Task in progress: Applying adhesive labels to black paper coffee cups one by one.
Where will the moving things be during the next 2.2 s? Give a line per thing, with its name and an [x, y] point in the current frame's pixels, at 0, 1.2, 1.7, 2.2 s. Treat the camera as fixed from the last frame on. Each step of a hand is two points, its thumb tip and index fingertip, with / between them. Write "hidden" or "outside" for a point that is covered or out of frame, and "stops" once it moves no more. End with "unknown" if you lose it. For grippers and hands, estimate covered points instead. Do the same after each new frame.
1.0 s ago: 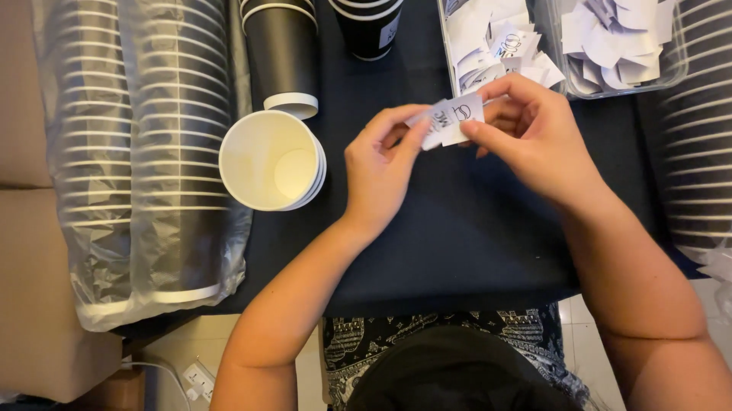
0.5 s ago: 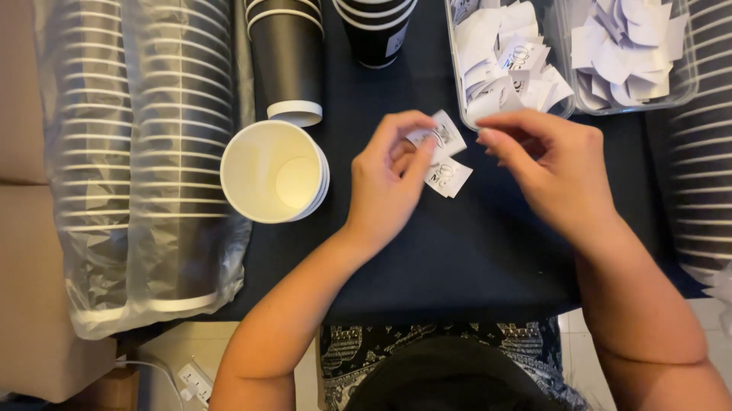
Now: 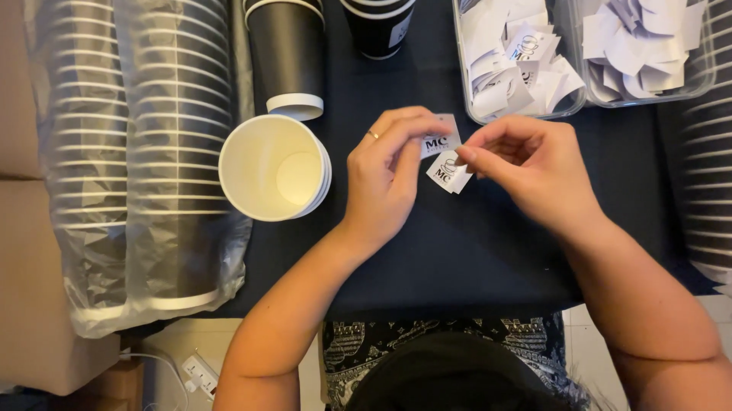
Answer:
left hand: [420, 135]/[446, 131] [452, 153]/[443, 122] stops

